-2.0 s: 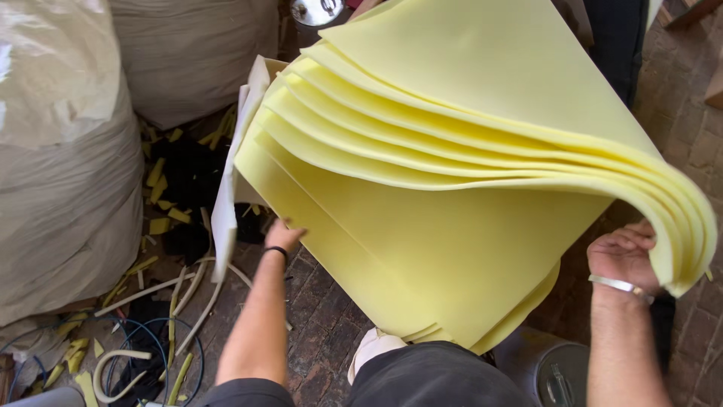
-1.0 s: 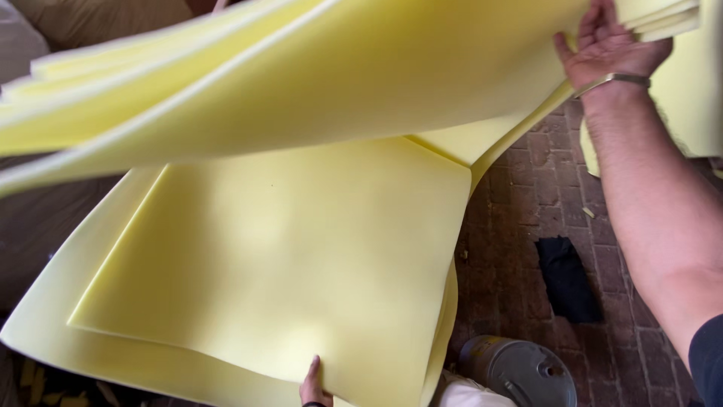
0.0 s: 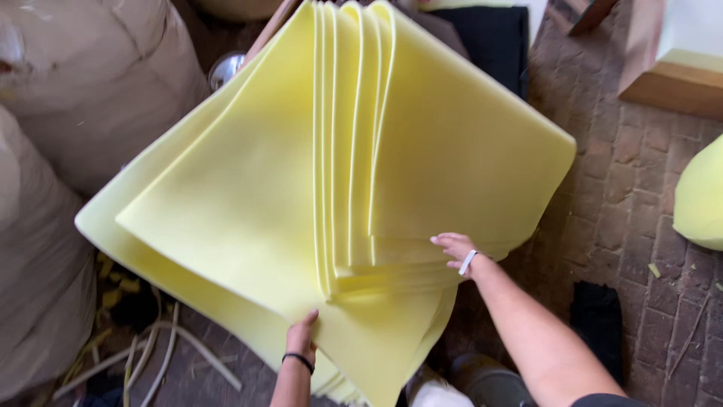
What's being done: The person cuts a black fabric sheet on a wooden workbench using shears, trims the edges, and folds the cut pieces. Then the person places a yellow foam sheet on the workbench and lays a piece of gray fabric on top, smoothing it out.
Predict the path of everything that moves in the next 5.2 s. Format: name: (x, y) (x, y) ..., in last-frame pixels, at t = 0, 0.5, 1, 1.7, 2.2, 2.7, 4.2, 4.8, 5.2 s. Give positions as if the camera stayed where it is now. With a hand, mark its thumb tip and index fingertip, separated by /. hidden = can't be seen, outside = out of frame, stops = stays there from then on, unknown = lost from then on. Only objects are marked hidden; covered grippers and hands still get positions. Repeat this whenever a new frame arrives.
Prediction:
bunch of yellow foam sheets: (435, 158) (462, 146) (448, 107) (486, 56) (516, 83) stops
large yellow foam sheet: (249, 203) (245, 186) (262, 191) (289, 185) (319, 174) (313, 187) (222, 216) (196, 207) (126, 187)
left hand: (316, 310)/(315, 308) (306, 291)/(306, 290) (288, 326)/(289, 325) (292, 317)/(291, 317) (310, 303)/(308, 299) (278, 265)/(275, 260) (237, 262)/(230, 254) (226, 253)/(226, 250) (115, 213)/(111, 204)
right hand: (433, 237)/(441, 233) (440, 246)/(424, 263) (536, 125)/(520, 117) (519, 48)/(510, 63) (433, 258)/(441, 266) (436, 238)/(435, 240) (396, 326)/(398, 325) (387, 311)/(394, 310) (367, 250)/(379, 263)

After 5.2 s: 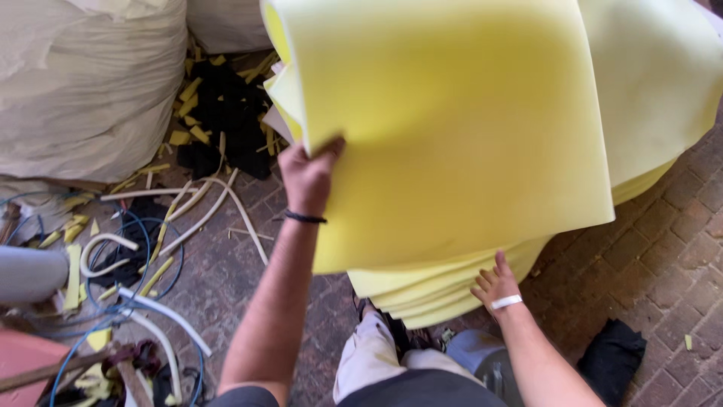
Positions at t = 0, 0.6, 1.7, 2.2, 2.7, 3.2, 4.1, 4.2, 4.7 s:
large yellow foam sheet: (446, 124) (206, 239) outside outside outside outside outside outside outside
left hand: (335, 139)/(334, 129) outside outside outside outside outside outside outside outside
right hand: (503, 251)/(494, 265) (443, 204)/(427, 201) outside outside outside outside (35, 332)/(40, 353) (38, 341)/(52, 352) (102, 361)/(111, 353)

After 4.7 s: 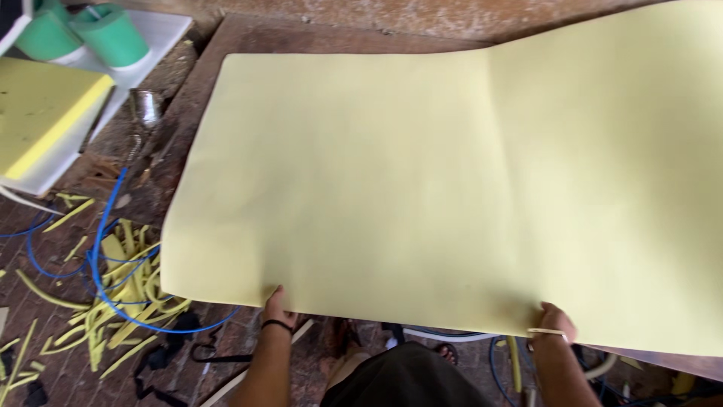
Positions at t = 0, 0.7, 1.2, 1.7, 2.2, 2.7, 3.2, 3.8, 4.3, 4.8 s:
large yellow foam sheet: (474, 192) (429, 194) (450, 189) (464, 195) (441, 181) (441, 181) (441, 181) (441, 181) hidden hidden
left hand: (280, 281)/(284, 283) (238, 249)/(239, 251) (269, 259)/(268, 258) (271, 262)/(270, 261) (279, 290)/(280, 286) (212, 366)/(212, 360) outside outside outside outside
right hand: (542, 306)/(543, 310) (503, 314)/(504, 316) (589, 311)/(601, 310) (535, 334)/(533, 342) (385, 314)/(381, 316) (318, 265)/(320, 264) (217, 301)/(222, 301) (124, 290)/(132, 290) (49, 282)/(56, 284) outside

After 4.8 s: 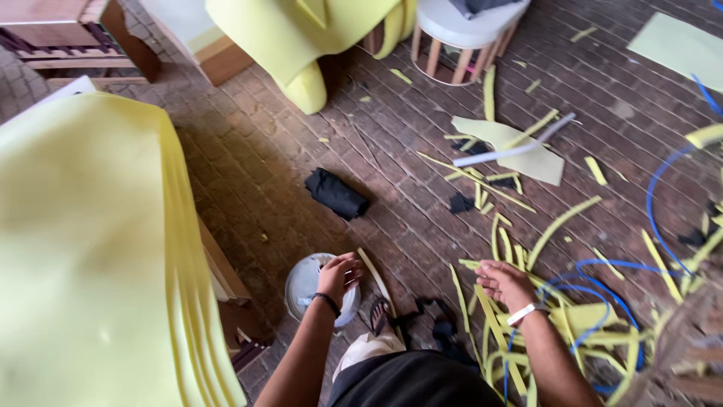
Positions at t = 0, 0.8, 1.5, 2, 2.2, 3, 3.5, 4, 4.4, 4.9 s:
gray fabric with off-white backing: (486, 5) (486, 5) (486, 5) (486, 5) (486, 5) (486, 5) (486, 5) (399, 39) (394, 45) (430, 15)
left hand: (350, 262)/(351, 256) (373, 113)/(372, 112) (321, 52)/(324, 54) (306, 28)/(308, 30) (308, 30)/(310, 33) (293, 17)/(296, 18) (298, 54)/(302, 61) (294, 87)/(298, 94) (308, 45)/(313, 52) outside/(355, 6)
right hand: (485, 266)/(480, 262) (481, 85)/(476, 91) (413, 18)/(410, 25) outside/(397, 3) outside/(390, 2) (377, 20)/(378, 25) (379, 61)/(379, 68) (379, 63)/(377, 64) (384, 48)/(383, 53) outside

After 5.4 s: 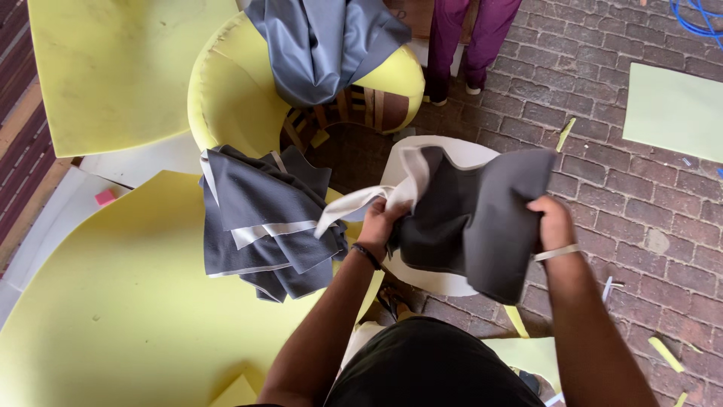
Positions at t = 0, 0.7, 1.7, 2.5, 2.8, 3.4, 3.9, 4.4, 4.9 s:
gray fabric with off-white backing: (463, 215) (433, 202) (411, 202) (419, 200) (420, 206) (416, 204) (493, 245) (506, 284) outside
left hand: (406, 205)/(406, 196) (429, 203)/(427, 199) (443, 201)/(450, 195) (436, 214)/(443, 182) (434, 211)/(443, 181) (461, 198)/(476, 164) (458, 247)/(478, 233) (446, 218)/(452, 216) (635, 402)/outside
right hand: (535, 202)/(522, 200) (473, 189)/(465, 192) (445, 181)/(427, 185) (432, 223)/(448, 192) (460, 221)/(461, 215) (424, 239)/(445, 214) (580, 267)/(589, 265) outside outside

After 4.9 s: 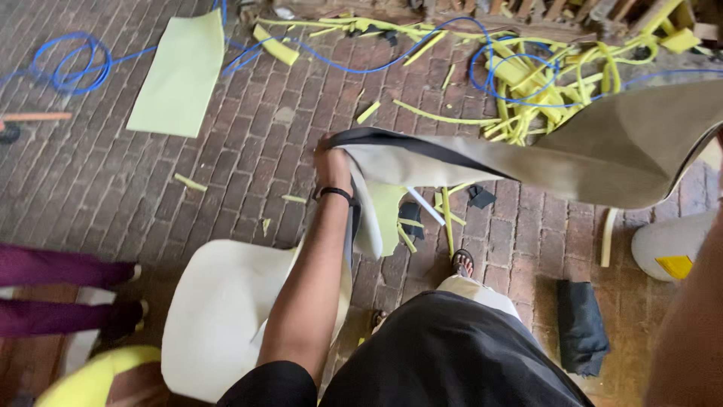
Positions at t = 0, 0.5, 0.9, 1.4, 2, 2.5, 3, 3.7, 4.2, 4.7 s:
gray fabric with off-white backing: (418, 164) (652, 209) outside outside outside outside outside outside outside outside
left hand: (337, 143)/(347, 135) (615, 123)/(631, 117) outside outside outside outside outside outside outside outside
right hand: (706, 100)/(712, 99) outside outside/(707, 189) outside outside outside outside outside outside outside

